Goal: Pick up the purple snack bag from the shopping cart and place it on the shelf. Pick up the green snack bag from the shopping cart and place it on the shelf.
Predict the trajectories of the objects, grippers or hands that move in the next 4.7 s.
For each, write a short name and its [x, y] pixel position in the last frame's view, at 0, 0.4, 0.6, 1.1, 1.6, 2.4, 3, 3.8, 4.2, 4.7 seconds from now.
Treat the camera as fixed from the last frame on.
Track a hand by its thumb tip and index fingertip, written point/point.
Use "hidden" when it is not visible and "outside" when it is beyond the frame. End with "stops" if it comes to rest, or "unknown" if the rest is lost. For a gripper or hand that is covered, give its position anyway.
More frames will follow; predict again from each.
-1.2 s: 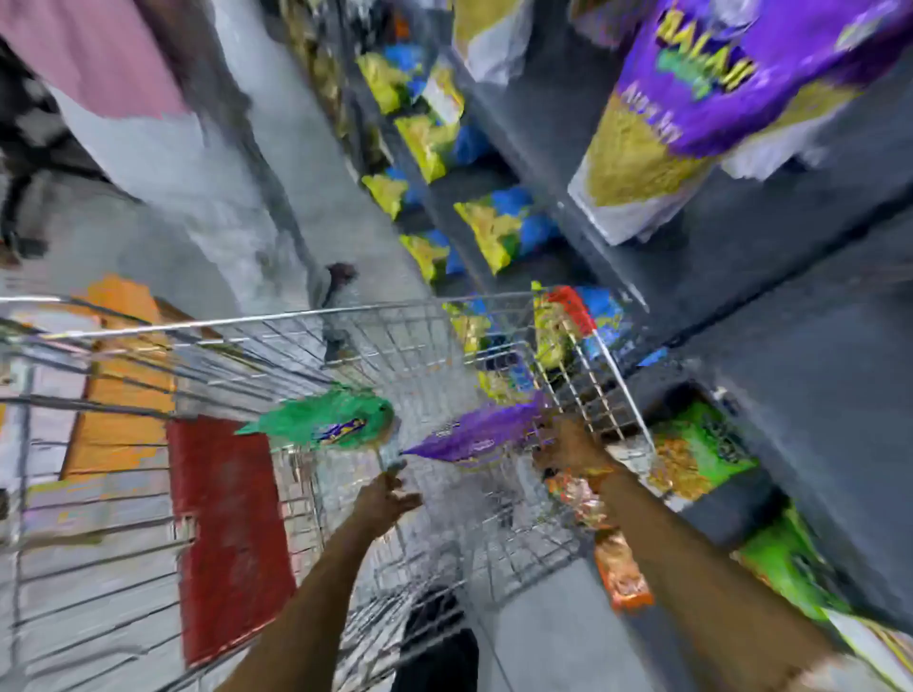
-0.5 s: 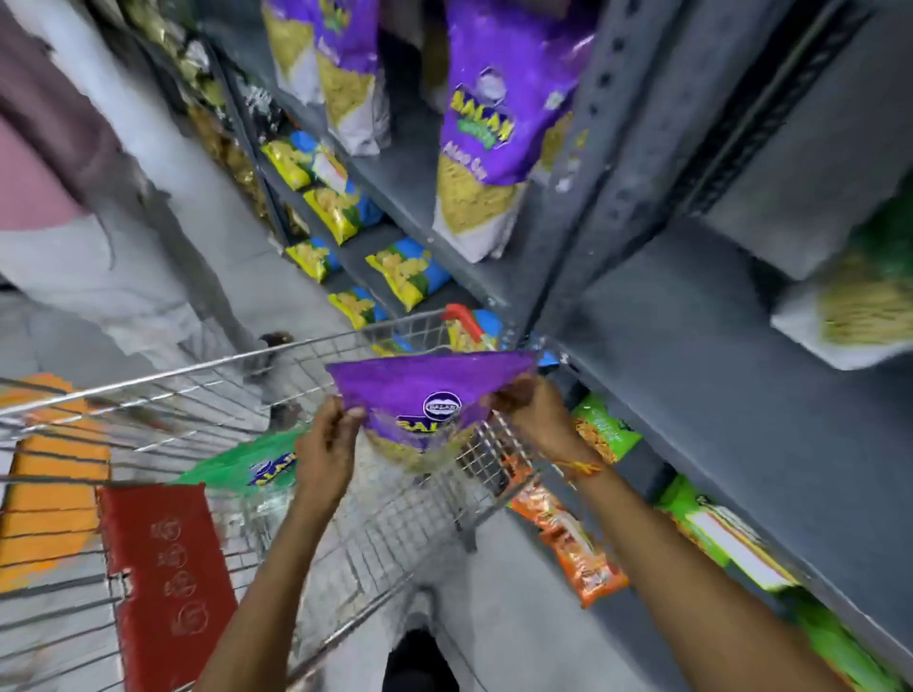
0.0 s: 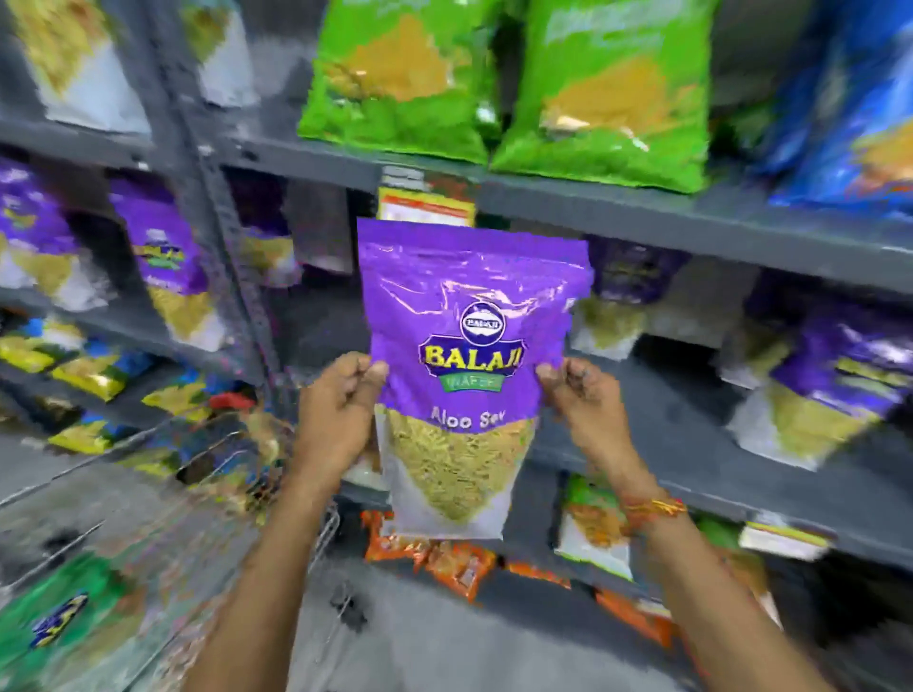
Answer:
purple Balaji Aloo Sev bag: [464, 378] [642, 426] [656, 431] [645, 331] [650, 330] hidden hidden [629, 316] stops
green Balaji Ratlami Sev bag: [60, 621] [60, 621] [60, 621] [60, 621] [60, 621] [60, 621] [44, 618] [203, 419] [503, 428] [562, 431]
left hand: [387, 364]/[388, 384] [534, 375]/[530, 407] [546, 386]/[537, 415] [575, 306]/[574, 320] [587, 313]/[588, 327] [137, 535]/[142, 538] [2, 690]/[7, 668] [119, 406]/[132, 421] [442, 379]/[419, 405] [501, 370]/[472, 397]
right hand: [536, 365]/[543, 392] [699, 407]/[699, 426] [703, 418]/[707, 438] [686, 322]/[680, 341] [686, 330]/[683, 336] [265, 457]/[253, 454] [118, 581]/[121, 560] [276, 392]/[269, 401] [582, 402]/[565, 428] [645, 395]/[622, 434]

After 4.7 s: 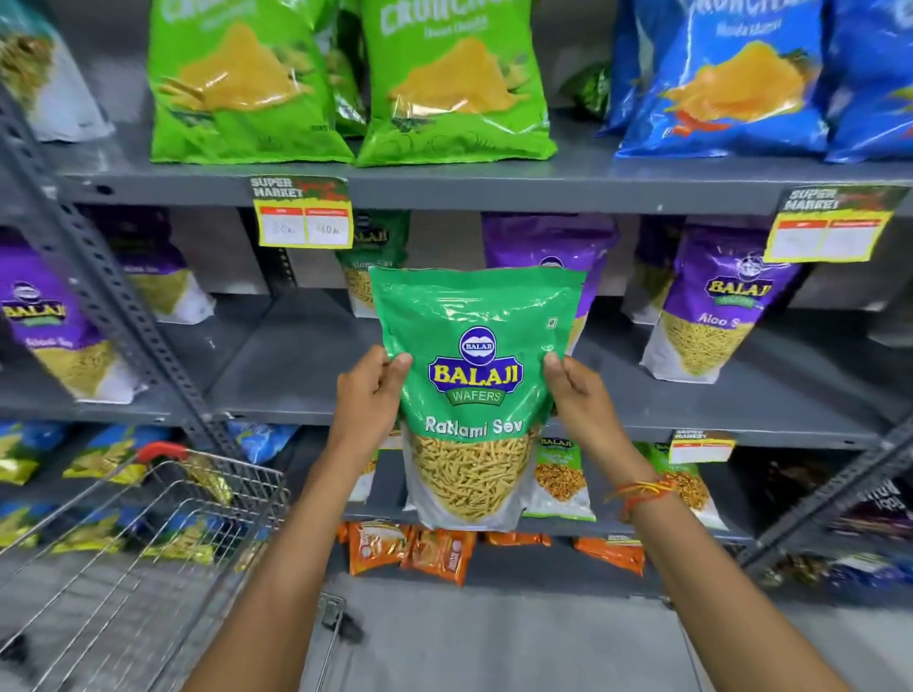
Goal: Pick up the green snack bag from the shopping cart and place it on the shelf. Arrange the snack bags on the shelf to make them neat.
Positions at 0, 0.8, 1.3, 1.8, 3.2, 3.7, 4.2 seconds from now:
purple Balaji Aloo Sev bag: [553, 257] [553, 257] [553, 257] [553, 257] [537, 309] stops
green Balaji Ratlami Sev bag: [474, 397] [346, 289] [345, 299] stops
left hand: [409, 354]/[387, 384] [307, 280]/[311, 283] [300, 288]/[302, 294] [329, 331]/[322, 311] [341, 339]/[336, 322] [457, 355]/[442, 336] [535, 324]/[511, 304]
right hand: [541, 347]/[534, 387] [390, 263]/[391, 286] [386, 275]/[390, 286] [538, 387]/[554, 391] [553, 357]/[566, 333] [711, 365]/[727, 359] [715, 357]/[716, 341]

